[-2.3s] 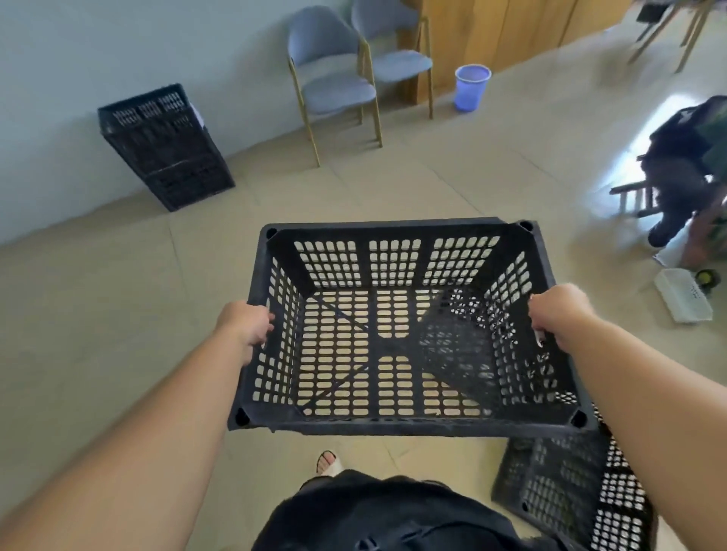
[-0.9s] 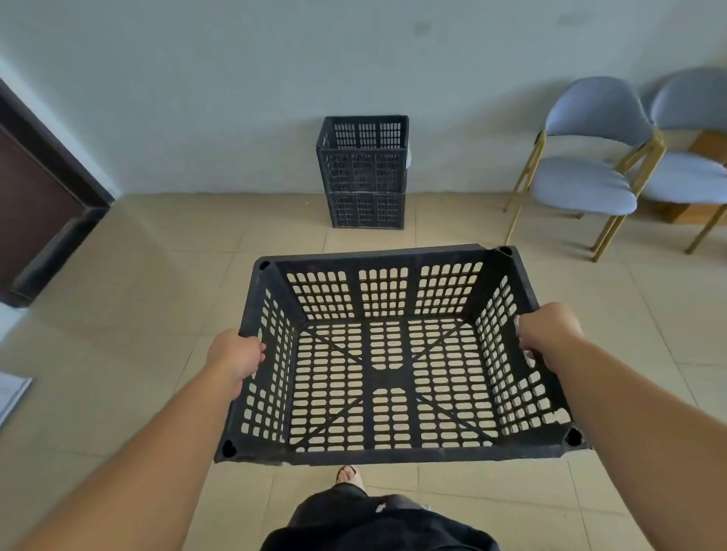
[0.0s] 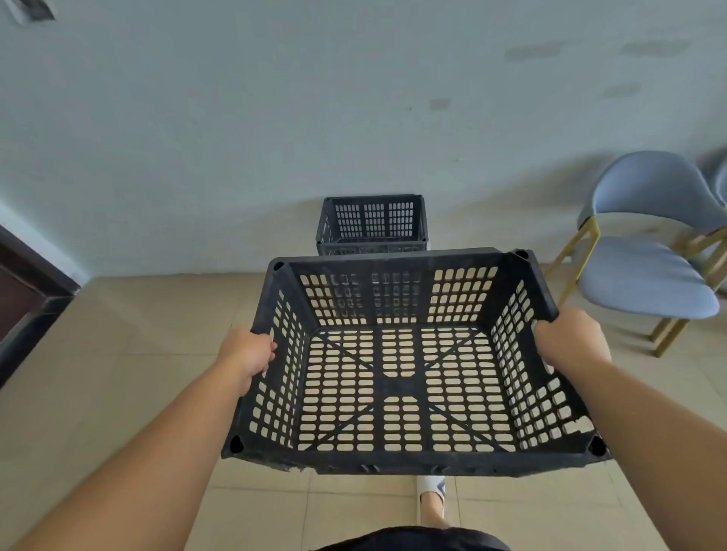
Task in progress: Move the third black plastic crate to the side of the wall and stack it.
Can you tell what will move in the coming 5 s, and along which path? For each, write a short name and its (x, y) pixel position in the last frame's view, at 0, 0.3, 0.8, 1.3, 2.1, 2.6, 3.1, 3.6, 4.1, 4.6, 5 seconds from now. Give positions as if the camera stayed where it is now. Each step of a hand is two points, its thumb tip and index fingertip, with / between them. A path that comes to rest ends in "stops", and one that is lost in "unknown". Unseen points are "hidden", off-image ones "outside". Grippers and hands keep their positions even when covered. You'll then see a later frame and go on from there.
black plastic crate with chipped rim: (403, 364) (406, 257) (382, 181) (374, 142) (376, 131) (368, 139) (365, 140) (365, 141) (366, 141) (368, 140) (360, 129)
left hand: (262, 341)/(269, 345) (280, 273)/(284, 274) (297, 207)/(300, 211) (306, 162)/(308, 169) (314, 157)/(315, 162) (313, 163)/(313, 168) (310, 164)/(310, 169) (310, 168)/(309, 171) (311, 169)/(310, 170) (314, 167)/(311, 168) (334, 152)/(325, 148)
right hand: (547, 327)/(547, 335) (512, 240)/(512, 247) (470, 183)/(471, 192) (449, 155)/(449, 163) (436, 144)/(436, 149) (425, 153)/(428, 159) (424, 157)/(432, 159) (426, 158)/(430, 158) (426, 160)/(429, 158) (428, 161)/(432, 159) (422, 149)/(435, 142)

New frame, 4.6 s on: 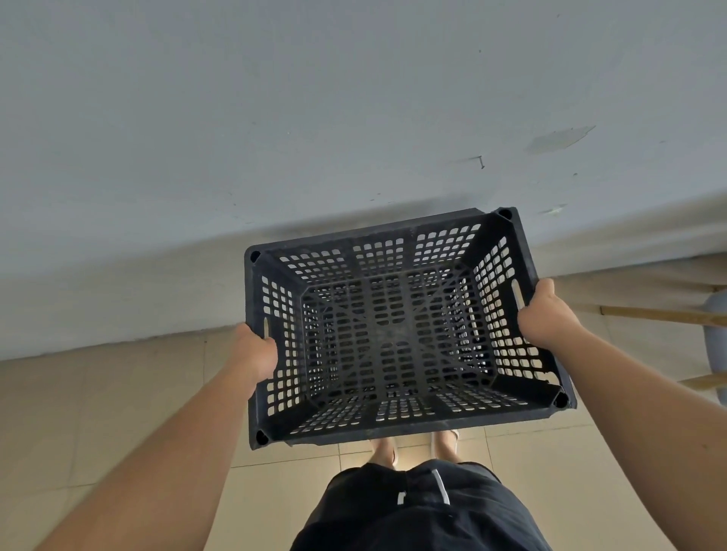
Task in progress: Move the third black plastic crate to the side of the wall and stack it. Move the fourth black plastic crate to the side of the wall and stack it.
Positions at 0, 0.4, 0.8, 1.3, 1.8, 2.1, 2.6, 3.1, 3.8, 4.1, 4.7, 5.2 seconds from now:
black plastic crate with chipped rim: (398, 329) (388, 371) (388, 371) (388, 371) (388, 371) hidden hidden hidden hidden hidden hidden hidden
left hand: (268, 339)/(259, 333) (309, 340)/(283, 310) (380, 319)/(373, 272) (542, 433)/(551, 370) outside outside unknown
right hand: (534, 315)/(538, 299) (537, 326)/(561, 284) (564, 385)/(596, 345) outside outside unknown

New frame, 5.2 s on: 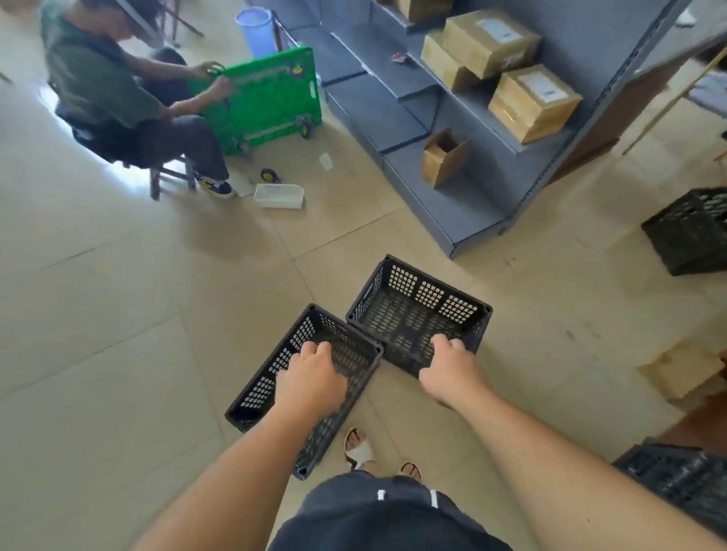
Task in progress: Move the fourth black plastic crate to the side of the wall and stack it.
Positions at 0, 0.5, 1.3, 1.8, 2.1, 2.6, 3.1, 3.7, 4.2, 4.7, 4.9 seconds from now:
black plastic crate with a scrap inside: (304, 386) (304, 386) (304, 386) (304, 386) (311, 381) (309, 390) (295, 401) (252, 410) outside outside outside
left hand: (339, 373)/(330, 351) (274, 376)/(258, 369) (281, 442)/(273, 451) (270, 445)/(262, 458) (267, 440)/(267, 444) (258, 453)/(260, 446) (215, 479)/(222, 477) outside outside unknown
right hand: (430, 368)/(433, 343) (342, 325)/(340, 309) (335, 346)/(336, 336) (341, 340)/(346, 327) (342, 336)/(346, 323) (338, 339)/(340, 336) (322, 332)/(327, 334) (267, 295)/(278, 297) (109, 399)/(135, 394) outside outside

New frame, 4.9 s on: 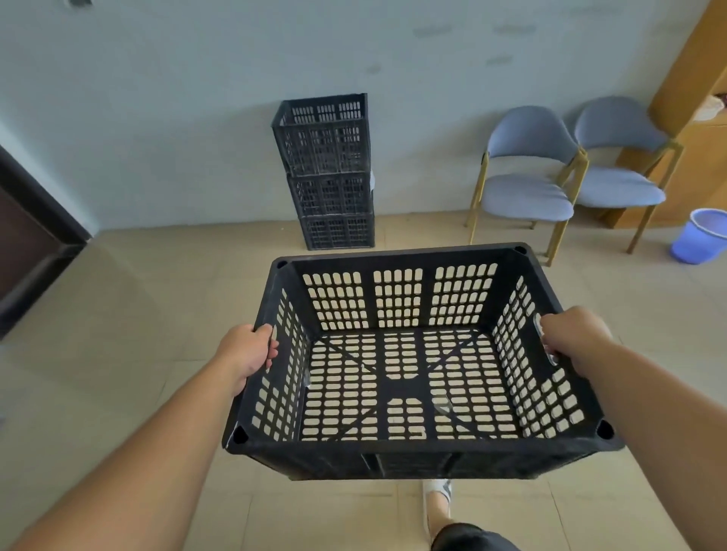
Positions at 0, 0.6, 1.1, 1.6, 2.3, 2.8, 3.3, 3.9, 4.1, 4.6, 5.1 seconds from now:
black plastic crate with a scrap inside: (409, 364) (360, 199) (315, 132) (308, 79) (301, 55) (312, 55) (317, 57) (316, 62) (316, 64) stops
left hand: (264, 324)/(274, 339) (250, 202)/(257, 216) (237, 124)/(243, 134) (240, 67)/(244, 77) (248, 45)/(252, 52) (260, 44)/(264, 50) stops
right hand: (549, 324)/(550, 339) (447, 173)/(448, 182) (396, 116)/(393, 116) (378, 61)/(375, 63) (357, 37)/(353, 39) (359, 39)/(357, 42) (362, 39)/(361, 42) (360, 43)/(358, 43) (360, 43)/(358, 44) stops

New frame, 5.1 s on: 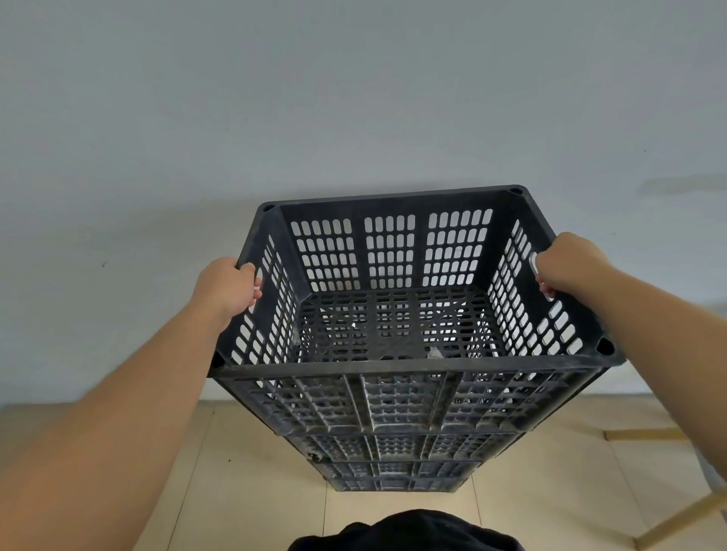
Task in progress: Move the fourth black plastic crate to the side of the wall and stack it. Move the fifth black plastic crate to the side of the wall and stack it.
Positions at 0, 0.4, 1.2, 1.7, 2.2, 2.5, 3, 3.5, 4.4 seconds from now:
black plastic crate with a scrap inside: (407, 310) (406, 311) (391, 317) (391, 317) (391, 317) hidden hidden hidden hidden
left hand: (244, 262)/(253, 268) (245, 261)/(253, 267) (266, 280)/(250, 257) (377, 311)/(375, 276) outside unknown
right hand: (551, 270)/(541, 289) (550, 263)/(545, 270) (550, 284)/(567, 262) (584, 392)/(619, 360) outside unknown

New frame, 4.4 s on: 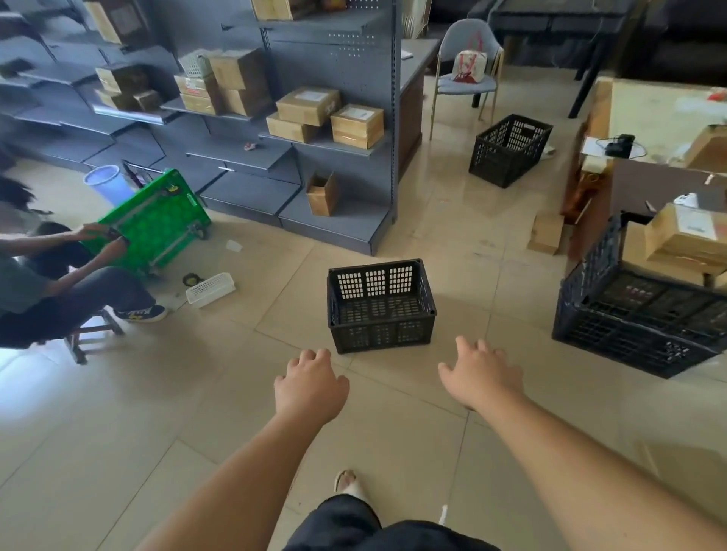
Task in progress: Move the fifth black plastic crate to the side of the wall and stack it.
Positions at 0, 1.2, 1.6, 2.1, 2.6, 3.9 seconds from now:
black perforated plastic crate: (381, 306) (381, 306) (381, 306) (381, 306) (378, 303) (372, 239)
left hand: (341, 373)/(329, 356) (355, 219)/(346, 221) (347, 250)/(341, 253) (344, 287)/(337, 287) (333, 296)/(331, 298) (303, 223)/(305, 227)
right hand: (443, 357)/(459, 343) (413, 213)/(422, 214) (410, 239)/(420, 241) (416, 276)/(425, 279) (424, 285)/(428, 286) (427, 199)/(430, 200)

